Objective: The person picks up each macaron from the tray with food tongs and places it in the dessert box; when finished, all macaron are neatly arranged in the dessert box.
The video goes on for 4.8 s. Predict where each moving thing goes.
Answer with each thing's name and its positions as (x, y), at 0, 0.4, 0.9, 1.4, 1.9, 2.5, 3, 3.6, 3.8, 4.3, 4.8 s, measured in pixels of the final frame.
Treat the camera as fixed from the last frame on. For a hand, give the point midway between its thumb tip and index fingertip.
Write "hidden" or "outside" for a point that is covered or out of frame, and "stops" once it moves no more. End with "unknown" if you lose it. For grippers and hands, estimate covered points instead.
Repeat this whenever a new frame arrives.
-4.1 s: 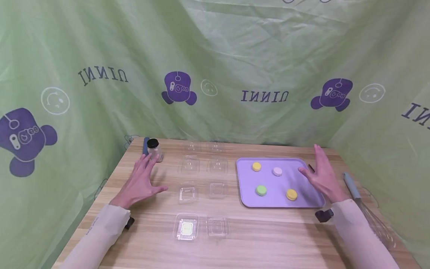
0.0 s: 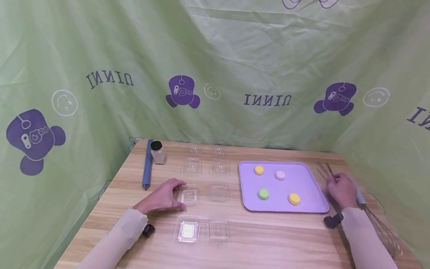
metal food tongs: (331, 177) (329, 172) (321, 162) (301, 156) (282, 159) (271, 167) (269, 171) (270, 173) (270, 173) (270, 170) (270, 159)
yellow macaron: (259, 170) (259, 170) (259, 170) (259, 170) (259, 170) (259, 170) (259, 170) (259, 170) (259, 170) (260, 166) (260, 153)
right hand: (335, 178) (333, 174) (324, 163) (304, 159) (285, 161) (275, 171) (273, 175) (272, 176) (273, 176) (273, 173) (272, 162)

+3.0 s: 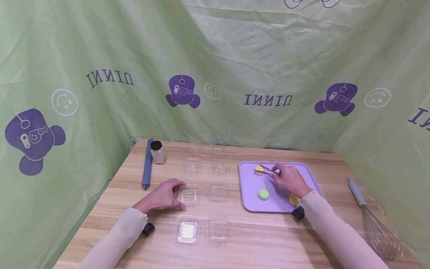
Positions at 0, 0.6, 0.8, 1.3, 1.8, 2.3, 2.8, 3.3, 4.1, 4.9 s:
metal food tongs: (269, 171) (270, 173) (270, 173) (270, 170) (270, 160) (259, 152) (243, 151) (219, 161) (202, 187) (198, 194)
yellow macaron: (259, 170) (259, 171) (259, 171) (260, 166) (260, 153) (248, 145) (230, 144) (207, 157) (189, 187) (187, 195)
right hand: (273, 175) (273, 176) (273, 176) (274, 173) (273, 163) (262, 155) (244, 153) (222, 164) (203, 190) (200, 196)

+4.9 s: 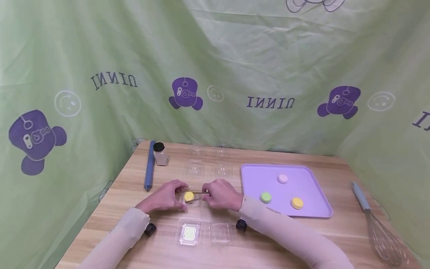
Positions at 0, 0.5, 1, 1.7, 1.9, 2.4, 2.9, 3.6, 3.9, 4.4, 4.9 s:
metal food tongs: (200, 196) (199, 195) (199, 195) (203, 181) (210, 171) (230, 155) (255, 144) (285, 155) (291, 164) (293, 175) (291, 180)
left hand: (187, 199) (187, 198) (187, 198) (187, 197) (187, 196) (189, 189) (207, 185) (217, 190) stops
right hand: (202, 197) (201, 197) (201, 197) (204, 184) (211, 174) (231, 158) (256, 146) (288, 158) (293, 167) (297, 179) (296, 185)

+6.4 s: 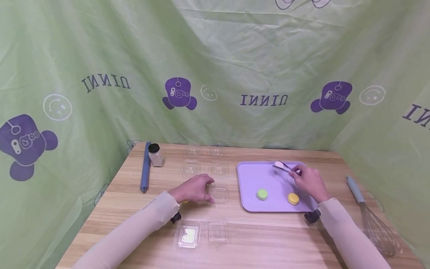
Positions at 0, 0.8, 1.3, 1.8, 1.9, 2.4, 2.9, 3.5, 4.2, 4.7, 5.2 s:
metal food tongs: (288, 170) (274, 155) (254, 156) (236, 175) (234, 180) (229, 189) (228, 190) (231, 190) (229, 188) (236, 176) (251, 166)
pink macaron: (279, 165) (263, 149) (243, 151) (225, 173) (222, 179) (218, 191) stops
left hand: (214, 193) (214, 193) (214, 193) (214, 193) (214, 193) (214, 193) (214, 194) (213, 194) (214, 194) (212, 186) (197, 188)
right hand: (293, 173) (277, 158) (258, 161) (239, 179) (237, 183) (231, 192) (229, 193) (233, 192) (232, 191) (238, 178) (254, 169)

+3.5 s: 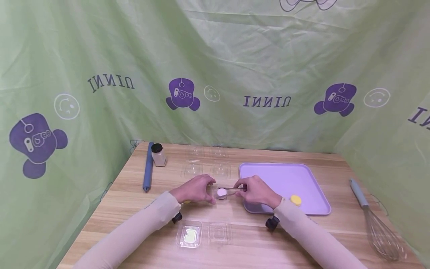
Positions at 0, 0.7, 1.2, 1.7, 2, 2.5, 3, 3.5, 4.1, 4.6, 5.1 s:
metal food tongs: (233, 191) (231, 189) (238, 177) (254, 167) (268, 164) (279, 170) (282, 176) (282, 190) (279, 197) (278, 197) (283, 187)
green macaron: (264, 196) (264, 196) (264, 196) (264, 196) (264, 196) (264, 196) (264, 196) (264, 196) (264, 196) (265, 193) (269, 181)
left hand: (215, 194) (216, 194) (214, 187) (200, 188) (190, 210) (187, 231) (188, 233) (187, 230) stops
right hand: (236, 193) (234, 192) (241, 179) (256, 170) (269, 167) (281, 173) (285, 180) (285, 193) (282, 202) (281, 200) (286, 190)

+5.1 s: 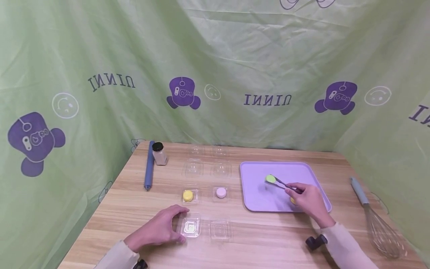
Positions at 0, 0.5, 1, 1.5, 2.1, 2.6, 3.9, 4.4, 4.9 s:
metal food tongs: (284, 186) (288, 165) (268, 155) (236, 166) (208, 193) (202, 210) (201, 222) (200, 217) (206, 205)
green macaron: (270, 179) (274, 156) (253, 144) (219, 158) (190, 191) (185, 211) (187, 224) stops
right hand: (287, 189) (291, 169) (270, 157) (239, 169) (210, 196) (204, 214) (204, 224) (204, 220) (207, 208)

